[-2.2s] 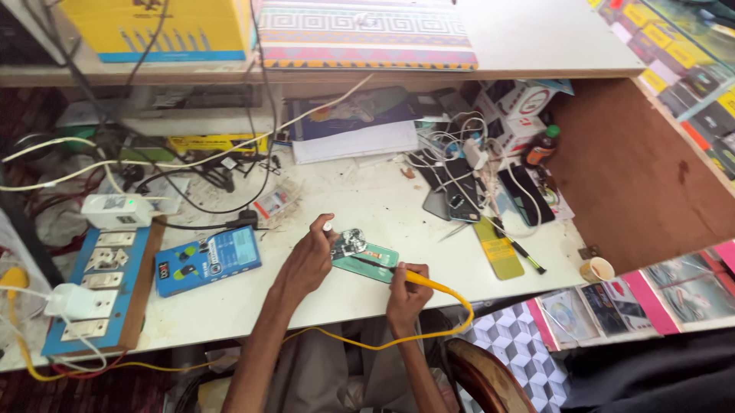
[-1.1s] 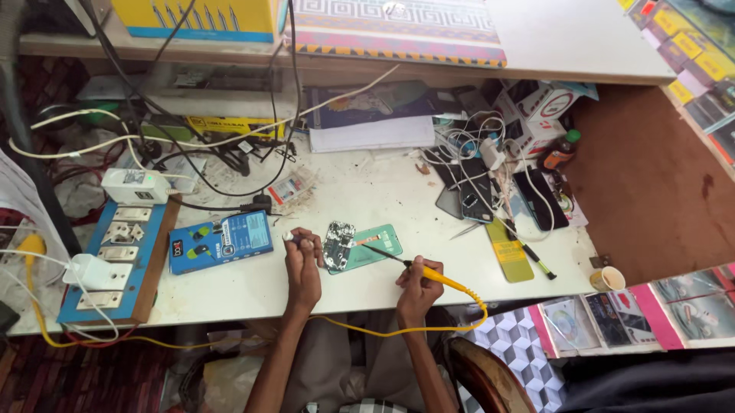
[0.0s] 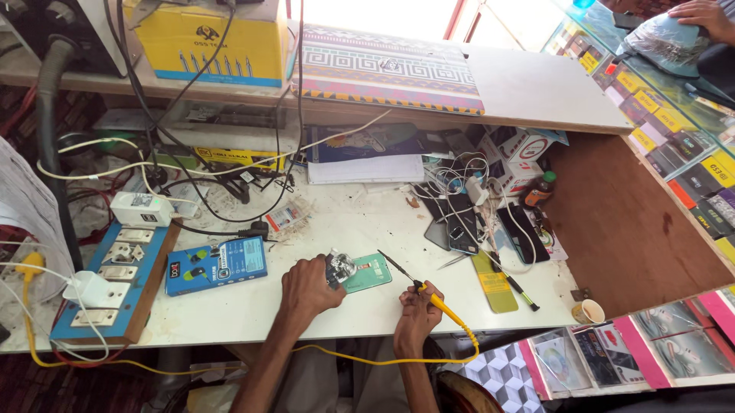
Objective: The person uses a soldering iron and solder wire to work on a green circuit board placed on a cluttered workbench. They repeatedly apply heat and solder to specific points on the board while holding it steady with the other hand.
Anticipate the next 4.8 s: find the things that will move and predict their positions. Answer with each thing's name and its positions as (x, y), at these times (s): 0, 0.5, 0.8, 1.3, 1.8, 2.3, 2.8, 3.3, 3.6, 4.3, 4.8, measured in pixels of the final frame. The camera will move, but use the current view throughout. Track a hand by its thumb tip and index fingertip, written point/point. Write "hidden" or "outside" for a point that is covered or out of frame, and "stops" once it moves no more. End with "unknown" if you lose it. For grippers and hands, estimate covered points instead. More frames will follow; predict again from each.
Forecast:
yellow soldering iron: (430, 295) (420, 290) (408, 286) (410, 292) (412, 295) (412, 292) (409, 291) (408, 288) (409, 276) stops
solder wire tube with white cap: (320, 259) (310, 258) (295, 262) (297, 249) (301, 258) (301, 257) (306, 256) (308, 256) (290, 256) (299, 259) (298, 263)
left hand: (337, 292)/(322, 277) (318, 261)/(314, 252) (306, 263)/(311, 257) (318, 256)/(314, 245) (315, 255)/(314, 247) (313, 256)/(317, 251) (317, 256)/(323, 254) (316, 256)/(321, 260) (301, 256)/(310, 256) (312, 264)/(313, 261) (312, 263)/(313, 259)
right hand: (431, 290)/(424, 284) (416, 279)/(411, 279) (402, 279)/(402, 282) (404, 283)/(407, 291) (406, 282)/(406, 290) (404, 281)/(405, 290) (401, 280)/(403, 288) (402, 275)/(403, 284) (403, 266)/(404, 275) stops

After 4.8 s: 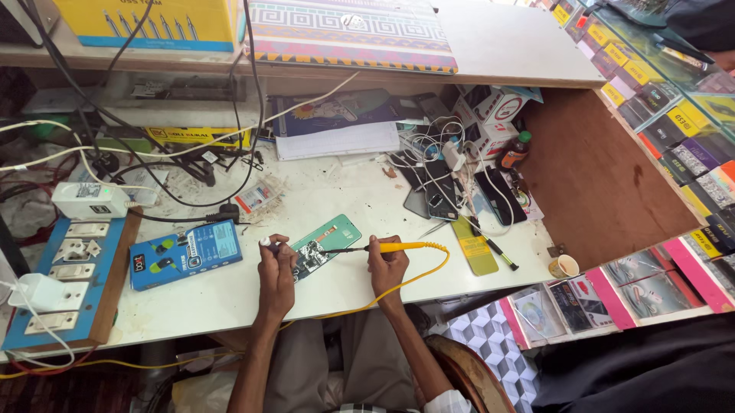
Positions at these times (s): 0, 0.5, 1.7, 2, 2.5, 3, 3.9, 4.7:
yellow soldering iron: (384, 247) (404, 247) (385, 242) (385, 243) (386, 251) (380, 251) stops
solder wire tube with white cap: (271, 244) hidden (270, 237) (252, 236) (260, 242) (270, 244) stops
left hand: (286, 243)/(287, 240) (321, 274)/(289, 245) (282, 238)/(286, 237) (266, 237)/(258, 224) (265, 241)/(256, 226) (275, 242)/(264, 225) (288, 245)/(260, 226) (288, 249)/(263, 231)
right hand: (374, 238)/(376, 246) (403, 238)/(398, 244) (379, 243)/(380, 232) (375, 243)/(377, 233) (377, 242)/(372, 248) (369, 244)/(368, 251) stops

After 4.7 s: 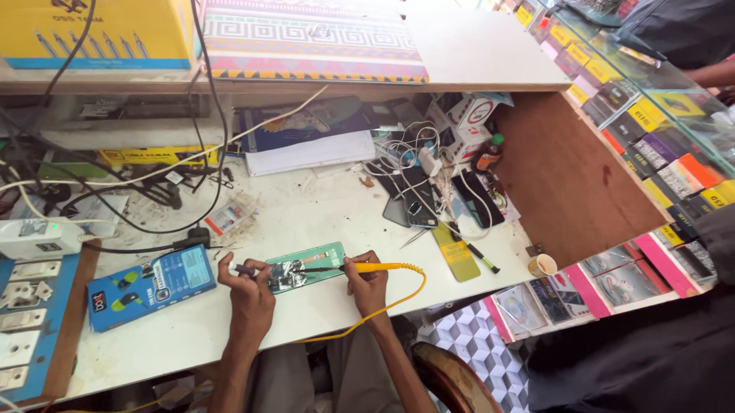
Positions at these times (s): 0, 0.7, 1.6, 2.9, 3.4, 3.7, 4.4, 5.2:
yellow soldering iron: (359, 267) (364, 258) (375, 255) (369, 275) (353, 276) (357, 281) (313, 254) (341, 245)
solder wire tube with white cap: (245, 270) (243, 270) (243, 270) (247, 267) (245, 268) (238, 266) (228, 260) (222, 273)
green phone back cover: (308, 265) (308, 265) (308, 265) (308, 265) (295, 254) (296, 257) (290, 263) (302, 266)
left hand: (264, 270)/(236, 254) (262, 271)/(235, 254) (262, 271)/(237, 255) (259, 274)/(237, 254) (256, 267)/(234, 249) (254, 264)/(235, 246) (251, 261)/(225, 243) (244, 268)/(217, 257)
right hand: (347, 258)/(351, 263) (355, 260)/(357, 254) (373, 252)/(368, 243) (356, 266)/(361, 274) (340, 271)/(342, 275) (345, 274)/(349, 276) (293, 256)/(302, 236) (328, 247)/(332, 236)

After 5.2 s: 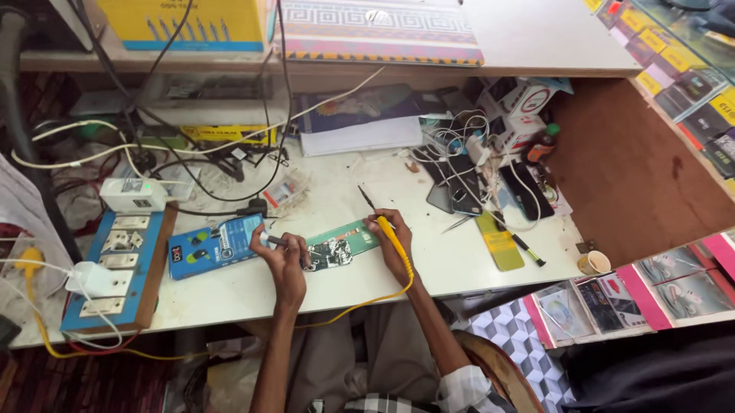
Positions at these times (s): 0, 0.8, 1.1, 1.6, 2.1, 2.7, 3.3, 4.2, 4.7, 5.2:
yellow soldering iron: (384, 225) (375, 236) (363, 253) (366, 248) (369, 249) (403, 248) (413, 255) (401, 235) (375, 246) (371, 253)
solder wire tube with white cap: (273, 240) (284, 239) (265, 241) (276, 240) (284, 238) (281, 238) (283, 237) (299, 238) (306, 237) (290, 238)
green phone back cover: (345, 242) (342, 246) (330, 249) (341, 244) (342, 245) (345, 243) stops
left hand: (293, 237)/(269, 225) (300, 244)/(277, 226) (286, 238)/(255, 228) (297, 234)/(275, 225) (303, 236)/(281, 222) (300, 235)/(279, 223) (302, 236)/(279, 222) (312, 238)/(292, 222) (318, 240)/(301, 226) (307, 239)/(289, 225)
right hand: (371, 226)/(376, 215) (365, 240)/(363, 236) (360, 253)/(354, 239) (362, 248)/(355, 235) (363, 251)/(356, 236) (392, 243)/(400, 227) (406, 244)/(404, 240) (403, 232)/(396, 227) (364, 244)/(362, 234) (361, 249)/(359, 237)

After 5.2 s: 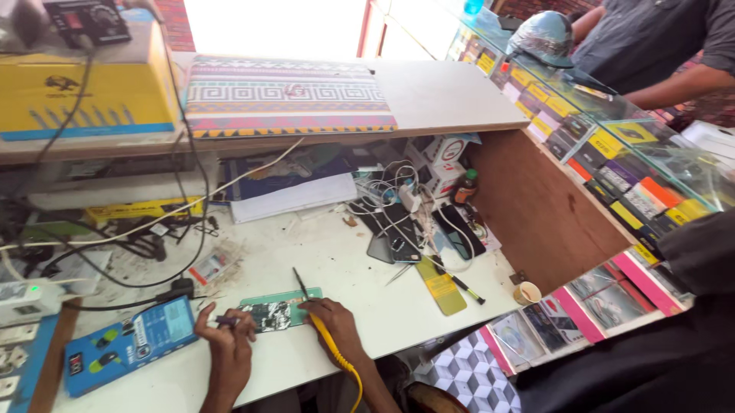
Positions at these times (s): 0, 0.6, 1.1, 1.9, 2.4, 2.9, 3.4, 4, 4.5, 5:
yellow soldering iron: (316, 320) (361, 293) (367, 307) (351, 309) (350, 313) (346, 312) (351, 316) (348, 312) (345, 312) (356, 300)
right hand: (305, 319)/(301, 306) (354, 293)/(347, 279) (362, 295)/(347, 304) (341, 302)/(340, 307) (338, 303)/(340, 310) (335, 306)/(335, 313) (337, 311)/(337, 314) (334, 312)/(334, 314) (331, 310)/(333, 312) (348, 296)/(344, 292)

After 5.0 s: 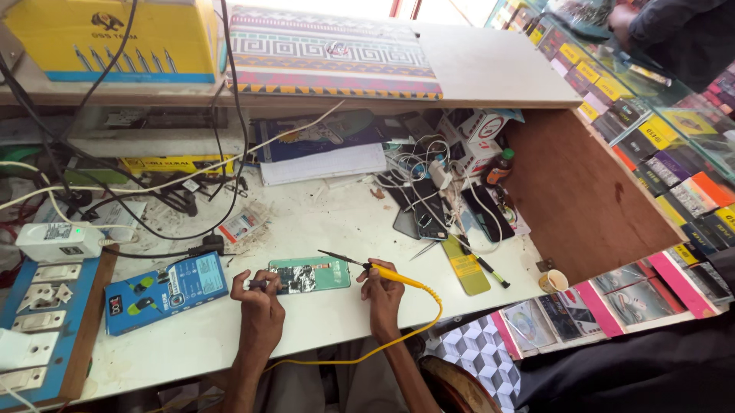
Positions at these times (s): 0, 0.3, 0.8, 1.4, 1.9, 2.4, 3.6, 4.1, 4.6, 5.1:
right hand: (373, 266)/(368, 262) (380, 269)/(375, 261) (384, 270)/(376, 280) (358, 274)/(353, 274) (358, 273)/(354, 273) (360, 268)/(357, 271) (364, 267)/(360, 272) (359, 268)/(357, 271) (367, 266)/(363, 269) (361, 269)/(359, 274)

